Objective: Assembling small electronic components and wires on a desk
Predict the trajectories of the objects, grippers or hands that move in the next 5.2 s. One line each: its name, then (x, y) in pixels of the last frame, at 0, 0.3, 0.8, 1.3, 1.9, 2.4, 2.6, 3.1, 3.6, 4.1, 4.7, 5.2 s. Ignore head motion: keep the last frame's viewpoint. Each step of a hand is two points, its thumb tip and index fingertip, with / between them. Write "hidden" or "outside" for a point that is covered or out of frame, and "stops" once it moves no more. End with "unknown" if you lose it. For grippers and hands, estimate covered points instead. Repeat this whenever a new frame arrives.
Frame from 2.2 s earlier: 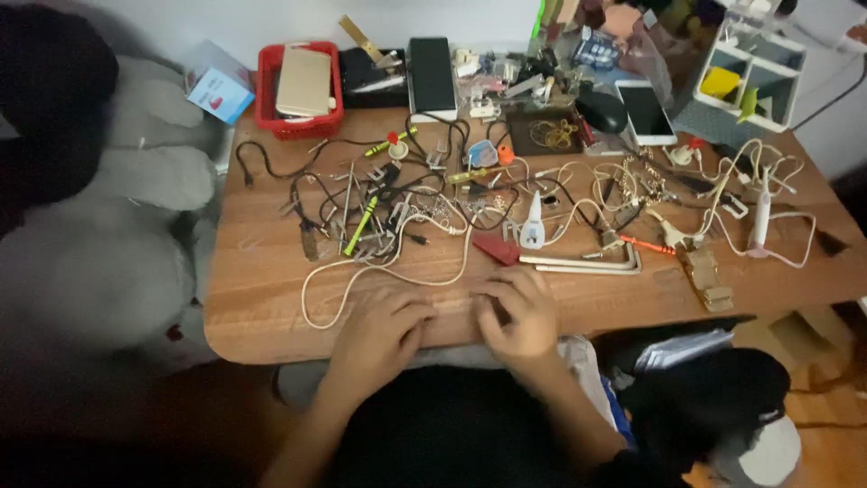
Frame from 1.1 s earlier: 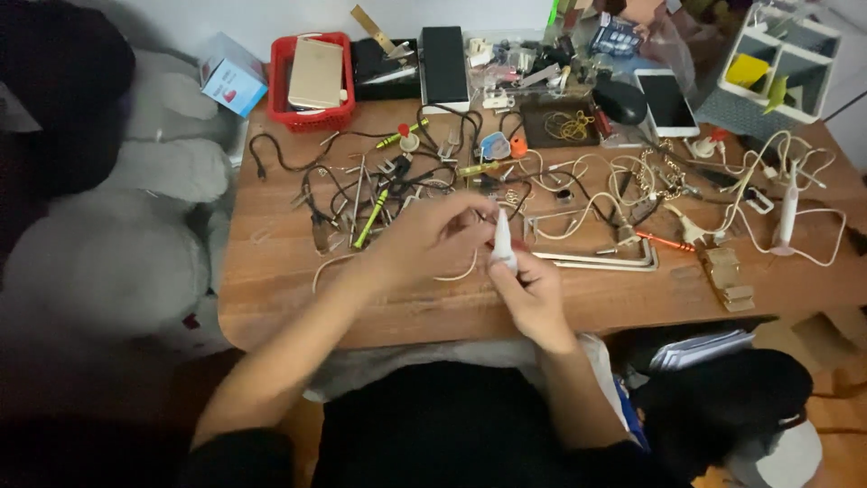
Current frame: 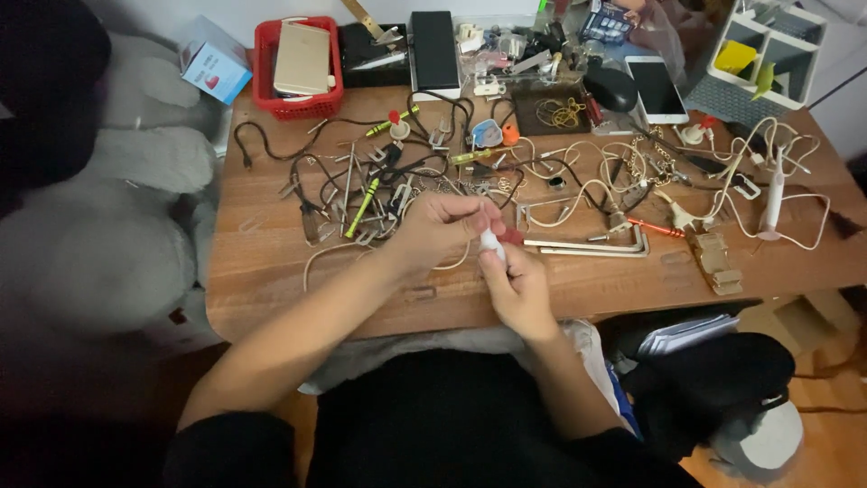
white glue bottle: (490, 243) (490, 241) (492, 231) (486, 223) (506, 227) (535, 229) (539, 231) (528, 233) (514, 226) (503, 230) stops
left hand: (495, 217)/(504, 211) (494, 217)/(501, 209) (491, 208)/(496, 196) (483, 193)/(491, 179) (487, 208)/(484, 195) (502, 249)/(502, 233) (505, 262)/(503, 241) (500, 238)/(501, 217) (491, 218)/(498, 188) (481, 220)/(497, 204) (485, 225)/(474, 228) (489, 226)/(485, 231)
right hand: (485, 252)/(486, 275) (484, 248)/(492, 273) (488, 245)/(487, 258) (488, 245)/(486, 245) (508, 246)/(529, 213) (550, 242)/(569, 210) (548, 241)/(572, 207) (531, 245)/(563, 219) (514, 247)/(539, 226) (507, 248)/(505, 219) stops

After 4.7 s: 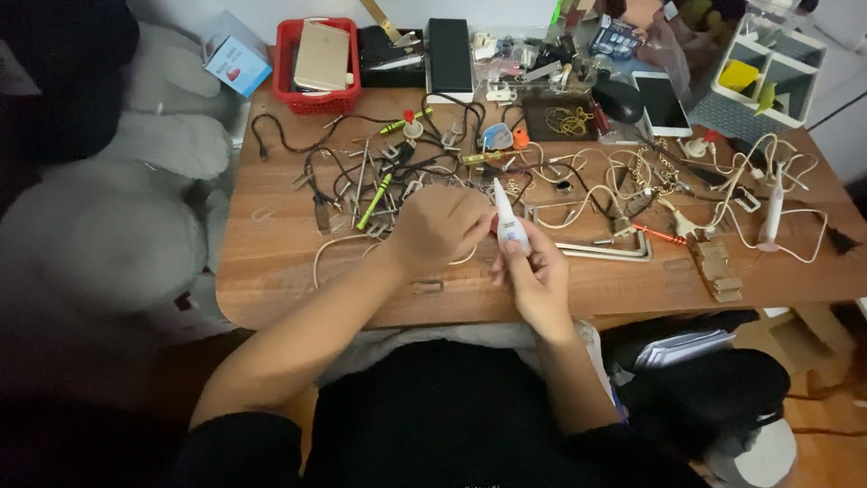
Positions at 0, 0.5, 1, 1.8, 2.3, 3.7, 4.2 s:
white glue bottle: (508, 222) (511, 222) (510, 223) (523, 219) (509, 233) (763, 153) hidden
left hand: (492, 214)/(481, 217) (496, 213)/(492, 217) (493, 212)/(487, 219) (490, 208)/(483, 217) (498, 211)/(516, 199) (503, 307)/(498, 284) (473, 302)/(471, 291)
right hand: (508, 241)/(506, 217) (512, 240)/(507, 217) (511, 241)/(506, 215) (524, 239)/(524, 214) (520, 243)/(508, 230) (725, 153)/(750, 140) (836, 2)/(844, 6)

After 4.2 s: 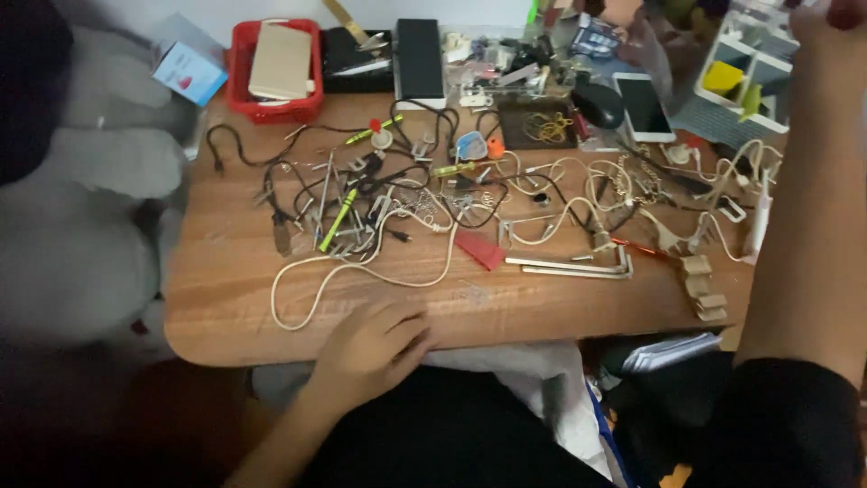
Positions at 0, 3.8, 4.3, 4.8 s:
green precision screwdriver with black rings: (337, 220) (348, 199) (328, 107) (322, 110)
translucent yellow screwdriver: (455, 169) (455, 169) (455, 169) (445, 152)
left hand: (429, 342)/(427, 329) (334, 211)/(327, 219) (330, 125)/(319, 134) (331, 158)/(322, 153)
right hand: (811, 5)/(819, 8) (515, 111)/(519, 112) (446, 169)/(439, 168) (452, 157)/(458, 163)

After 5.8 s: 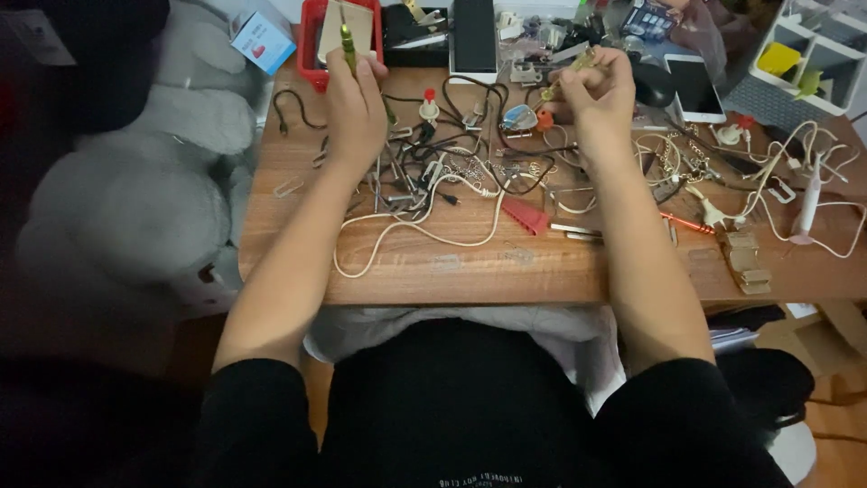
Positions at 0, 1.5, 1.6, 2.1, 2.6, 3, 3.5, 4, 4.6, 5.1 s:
green precision screwdriver with black rings: (348, 49) (432, 99) (430, 97) (430, 98) (454, 102) (459, 138) (457, 154) (459, 161) (458, 174) (459, 177)
green precision screwdriver with black rings: (386, 108) (449, 159) (449, 160) (456, 156) (479, 141) (468, 159) (461, 172) (462, 176) hidden hidden
translucent yellow screwdriver: (572, 72) (458, 141) (459, 140) (469, 132) (492, 114) (478, 139) (473, 151) (474, 157) (472, 174) (476, 177)
left hand: (359, 63)/(366, 57) (446, 102)/(456, 106) (445, 100)/(455, 106) (441, 97)/(453, 112) (466, 106)/(478, 104) (473, 154)/(464, 150) (459, 167)/(458, 159) (465, 175)/(459, 149) (470, 160)/(469, 136) (469, 152)/(473, 141)
right hand: (567, 71)/(586, 64) (451, 159)/(475, 165) (453, 157)/(468, 163) (456, 151)/(481, 158) (479, 136)/(487, 139) (468, 156)/(484, 153) (466, 168)/(475, 158) (470, 170)/(472, 158) (474, 161)/(481, 159) (472, 151)/(479, 160)

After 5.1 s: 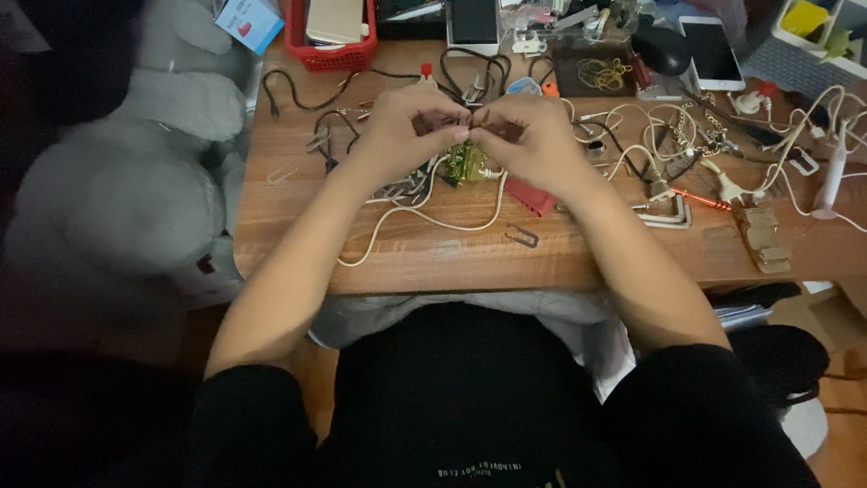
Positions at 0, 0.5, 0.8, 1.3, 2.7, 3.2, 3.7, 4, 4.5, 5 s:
green precision screwdriver with black rings: (457, 160) (457, 162) (459, 162) (459, 162) (508, 138) (481, 156) (453, 155) (452, 158) (456, 159) (459, 164)
translucent yellow screwdriver: (471, 161) (472, 163) (473, 163) (473, 162) (513, 133) (490, 151) (466, 152) (462, 159) (465, 156) (464, 166)
left hand: (467, 132)/(470, 121) (469, 132)/(469, 121) (469, 130)/(469, 121) (467, 134)/(464, 122) (502, 160)/(459, 186) (486, 151)/(458, 191) (436, 103)/(412, 136) (430, 99)/(404, 131) (440, 132)/(451, 123) (462, 165)/(453, 158)
right hand: (469, 131)/(477, 140) (471, 131)/(477, 136) (472, 130)/(473, 129) (473, 122)/(471, 120) (537, 80)/(536, 98) (534, 76)/(523, 99) (480, 123)/(476, 145) (466, 143)/(468, 146) (468, 126)/(473, 135) (466, 123)/(458, 103)

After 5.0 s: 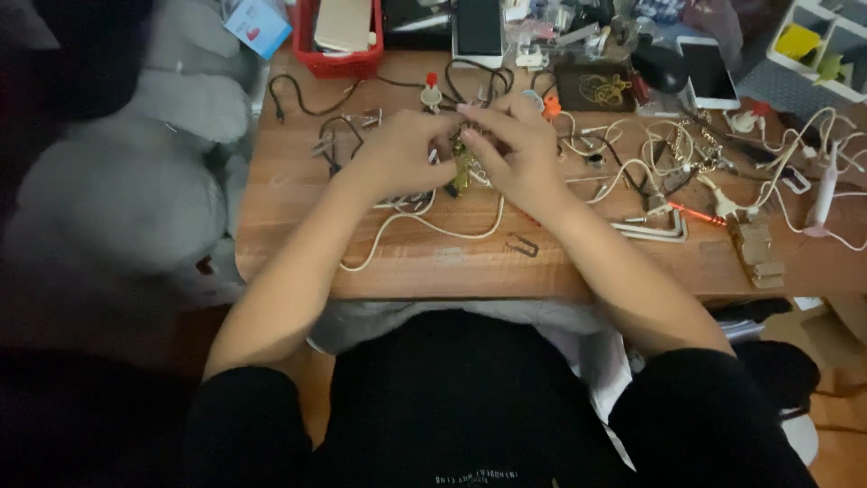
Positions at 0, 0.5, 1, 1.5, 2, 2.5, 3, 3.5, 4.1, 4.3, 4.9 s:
green precision screwdriver with black rings: (461, 165) (461, 163) (489, 164) outside outside (821, 5) (821, 5) hidden hidden hidden hidden
translucent yellow screwdriver: (465, 168) (476, 166) (488, 163) (702, 63) outside (831, 13) hidden hidden hidden hidden hidden
left hand: (463, 167)/(454, 160) (465, 172)/(450, 167) (480, 168)/(477, 136) (462, 120)/(462, 125) (496, 252)/(494, 243) (494, 245)/(493, 242) (490, 258)/(485, 264) (468, 273)/(455, 284) (448, 284)/(435, 247) (453, 284)/(443, 249) (488, 290)/(486, 258)
right hand: (468, 126)/(461, 106) (461, 133)/(460, 121) (487, 133)/(494, 131) outside outside outside (657, 238)/(655, 254) (531, 231)/(527, 234) (503, 243)/(503, 245) (493, 252)/(496, 253) (490, 257)/(496, 249)

